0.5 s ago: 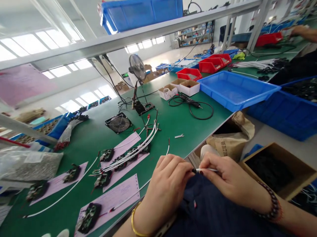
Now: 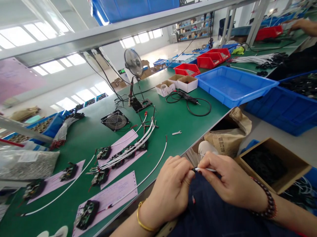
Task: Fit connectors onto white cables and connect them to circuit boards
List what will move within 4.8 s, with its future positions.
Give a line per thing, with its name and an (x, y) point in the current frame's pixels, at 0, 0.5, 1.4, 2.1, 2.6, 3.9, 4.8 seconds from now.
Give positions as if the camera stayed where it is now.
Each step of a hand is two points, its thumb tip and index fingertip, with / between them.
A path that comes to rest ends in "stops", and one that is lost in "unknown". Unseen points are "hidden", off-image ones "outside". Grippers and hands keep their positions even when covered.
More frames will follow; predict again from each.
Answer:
white cable with red wire ends: (208, 170) (210, 170) (210, 172) (204, 174) (203, 178) (198, 123) hidden
small black connector: (194, 170) hidden hidden (198, 173) (198, 178) (198, 123) hidden
left hand: (193, 172)/(192, 184) (199, 161)/(190, 186) (202, 161)/(195, 185) (193, 171)/(190, 185) (190, 176)/(188, 189) (177, 109)/(178, 111) (189, 84)/(188, 82)
right hand: (202, 170)/(202, 176) (204, 171)/(204, 177) (205, 172)/(203, 178) (199, 175)/(197, 178) (198, 182)/(197, 183) (200, 122)/(198, 127) unknown

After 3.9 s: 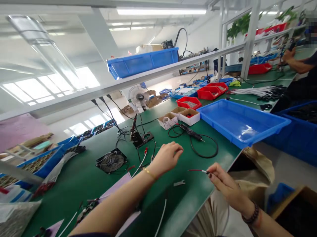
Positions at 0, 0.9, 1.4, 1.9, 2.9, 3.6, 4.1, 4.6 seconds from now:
white cable with red wire ends: (207, 172) hidden hidden hidden outside outside outside outside
small black connector: (208, 172) hidden hidden hidden outside outside outside outside
left hand: (181, 152)/(182, 154) (193, 116)/(192, 114) unknown

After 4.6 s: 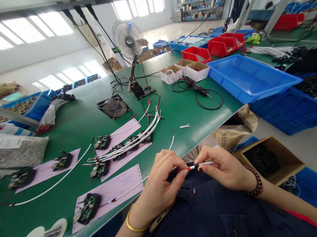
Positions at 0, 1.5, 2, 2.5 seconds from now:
white cable with red wire ends: (206, 163) (138, 171) (10, 190) (40, 188)
small black connector: (196, 166) (77, 217) hidden hidden
small red connector: (189, 169) (72, 220) hidden hidden
left hand: (184, 169)/(186, 173) (132, 180)/(136, 167) outside outside/(4, 195)

